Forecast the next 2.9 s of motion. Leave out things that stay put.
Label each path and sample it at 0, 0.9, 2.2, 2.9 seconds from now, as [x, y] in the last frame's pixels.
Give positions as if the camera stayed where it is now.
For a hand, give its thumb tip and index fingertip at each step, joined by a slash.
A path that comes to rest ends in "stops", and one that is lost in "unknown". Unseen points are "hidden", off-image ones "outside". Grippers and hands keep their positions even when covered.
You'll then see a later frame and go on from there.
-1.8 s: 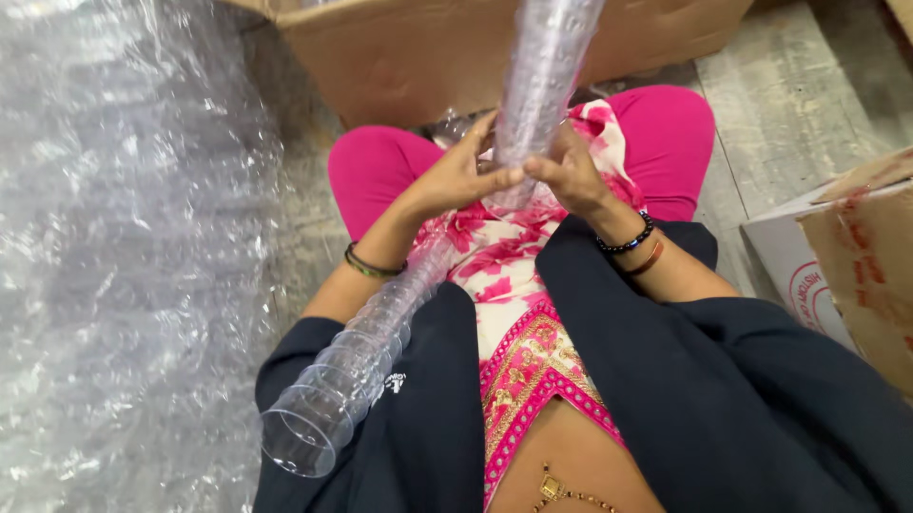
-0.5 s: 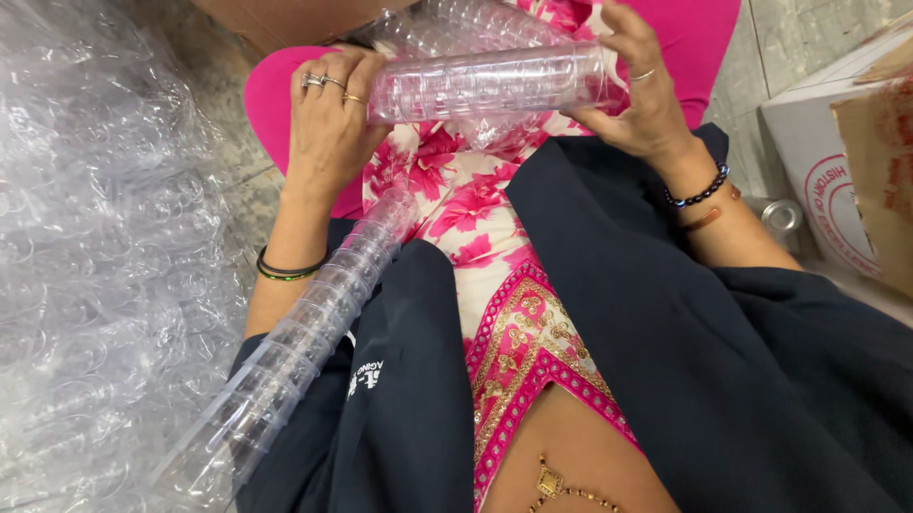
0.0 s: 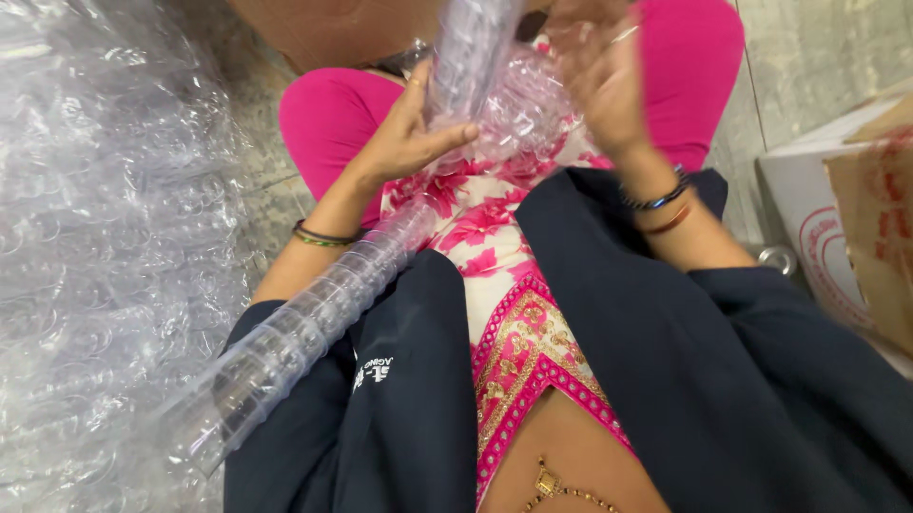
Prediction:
stack of clear plastic cups: [468, 57] [633, 122] [596, 100] [602, 96]
clear plastic bag of cup stacks: [521, 100] [496, 106] [494, 78] [513, 76]
left hand: [473, 134]/[450, 53] [526, 27]/[525, 42] [552, 30]/outside outside
right hand: [590, 39]/[584, 13] [696, 213]/[712, 148] [640, 143]/[626, 139] [652, 130]/[641, 131]

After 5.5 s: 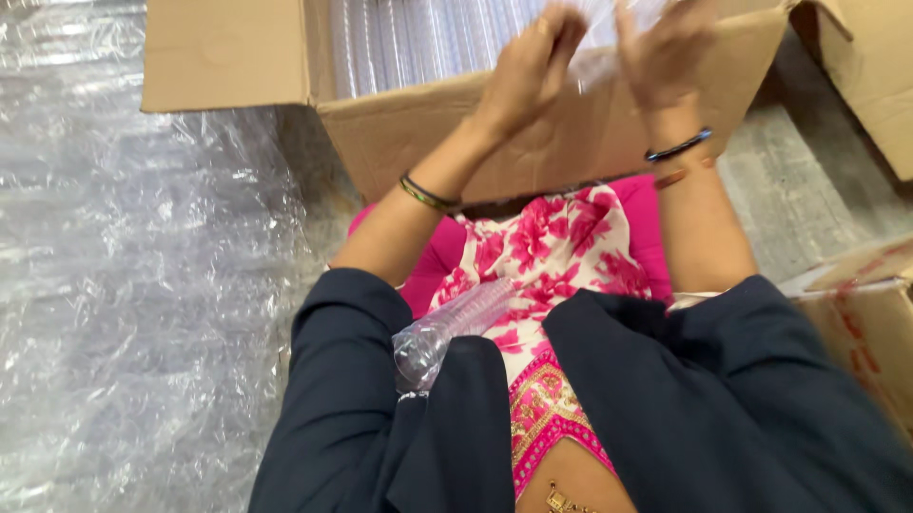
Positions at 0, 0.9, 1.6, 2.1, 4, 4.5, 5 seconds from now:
stack of clear plastic cups: [449, 325] [449, 325] [449, 325] [449, 325] [430, 277] [398, 133] [502, 93]
clear plastic bag of cup stacks: [606, 36] [554, 17] [551, 15] [558, 28] [29, 470] hidden hidden
left hand: [570, 42]/[569, 38] [522, 129]/[524, 120] [517, 131]/[521, 124] [517, 135]/[508, 121] outside [456, 219]/[394, 184] [430, 187]/[397, 148]
right hand: [614, 22]/outside [551, 83]/[556, 46] [522, 84]/outside [594, 65]/outside [518, 279]/[496, 251] [458, 239]/[447, 197] [643, 20]/[640, 7]

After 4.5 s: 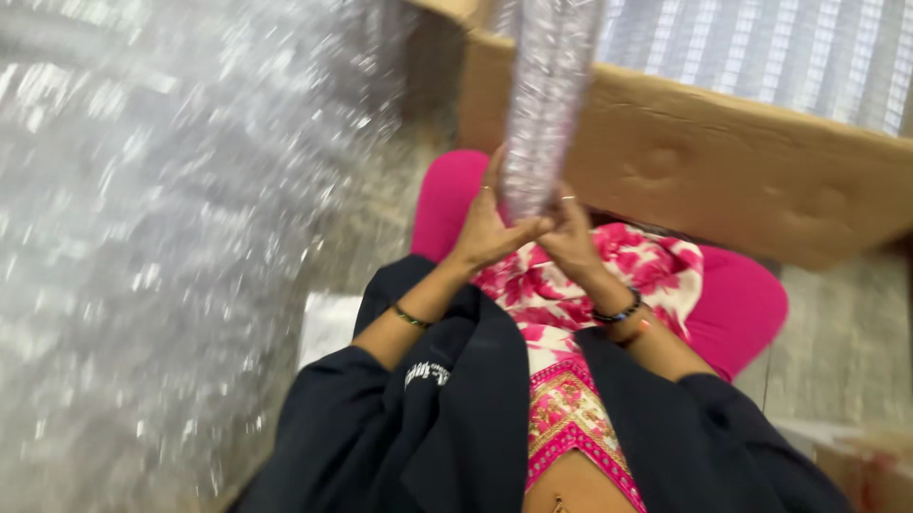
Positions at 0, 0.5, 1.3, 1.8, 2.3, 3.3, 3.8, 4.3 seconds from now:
stack of clear plastic cups: [546, 100] [702, 111] [683, 104] [683, 105] [676, 118] [573, 222] [561, 262] [561, 262]
short stack of clear plastic cups: hidden hidden hidden hidden hidden [385, 129] [446, 165] [440, 117]
long stack of clear plastic cups: hidden hidden hidden hidden hidden hidden [711, 43] outside
left hand: [536, 209]/[493, 145] [529, 167]/[523, 114] [517, 123]/[502, 77] [533, 130]/[528, 83] [545, 156]/[550, 102] [348, 123]/[378, 95] [417, 145]/[444, 110] [462, 122]/[441, 75]
right hand: [522, 228]/[532, 184] [842, 112]/[845, 97] [721, 142]/[851, 117] [677, 147]/[836, 122] [664, 161]/[822, 128] [601, 284]/[618, 241] [663, 66]/[702, 59] [661, 29]/[683, 34]

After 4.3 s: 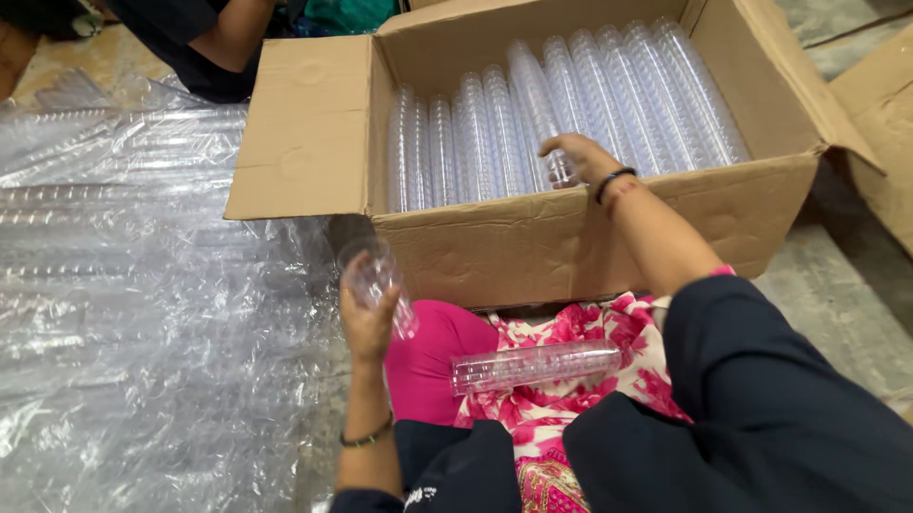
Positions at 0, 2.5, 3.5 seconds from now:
long stack of clear plastic cups: [539, 111] [537, 237] [529, 263]
left hand: [399, 286]/[368, 253] [452, 352]/[425, 312] [467, 376]/[450, 322]
right hand: [524, 151]/[543, 144] [670, 163]/[758, 106] [615, 223]/[698, 142]

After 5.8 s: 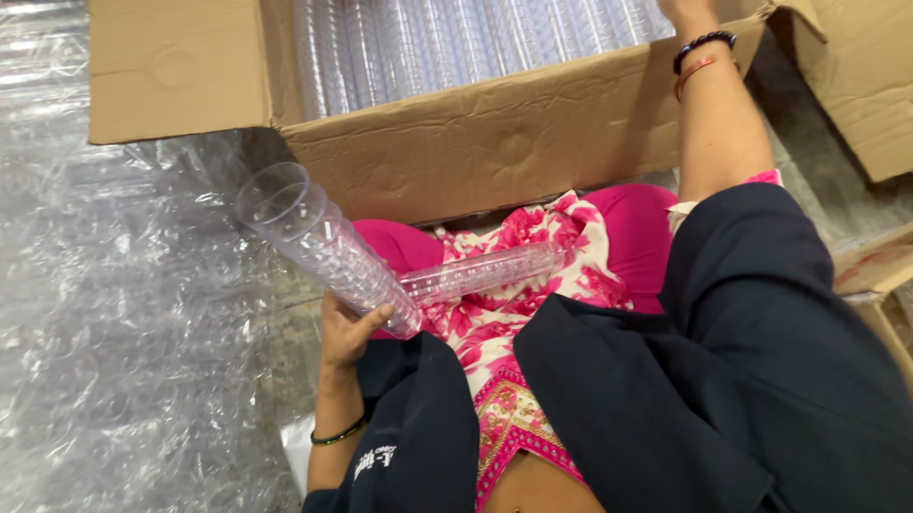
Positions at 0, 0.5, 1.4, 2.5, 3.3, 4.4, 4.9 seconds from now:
long stack of clear plastic cups: [331, 254] [421, 211] [481, 183] [460, 140] [298, 241] [338, 200] [348, 206]
left hand: [391, 308]/[367, 266] [444, 267]/[417, 226] [433, 258]/[403, 213] [448, 218]/[405, 181] [384, 260]/[340, 249] [413, 248]/[376, 226] [414, 255]/[375, 232]

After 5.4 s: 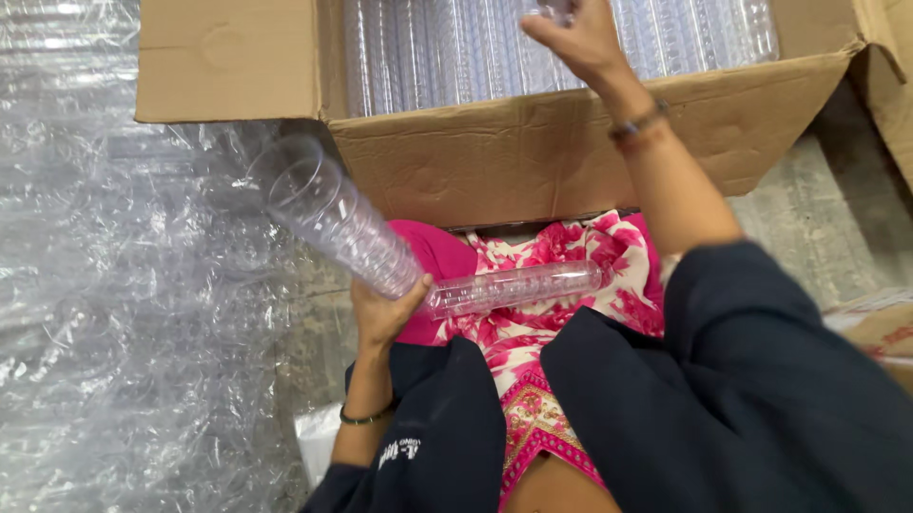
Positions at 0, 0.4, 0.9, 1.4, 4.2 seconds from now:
long stack of clear plastic cups: [342, 225] [430, 196] [351, 177] [313, 203] [508, 277]
few nested clear plastic cups: [550, 96] [562, 146] [499, 143] [454, 184] hidden
left hand: [431, 276]/[402, 250] [499, 280]/[485, 202] [457, 273]/[442, 200] [412, 282]/[400, 217] unknown

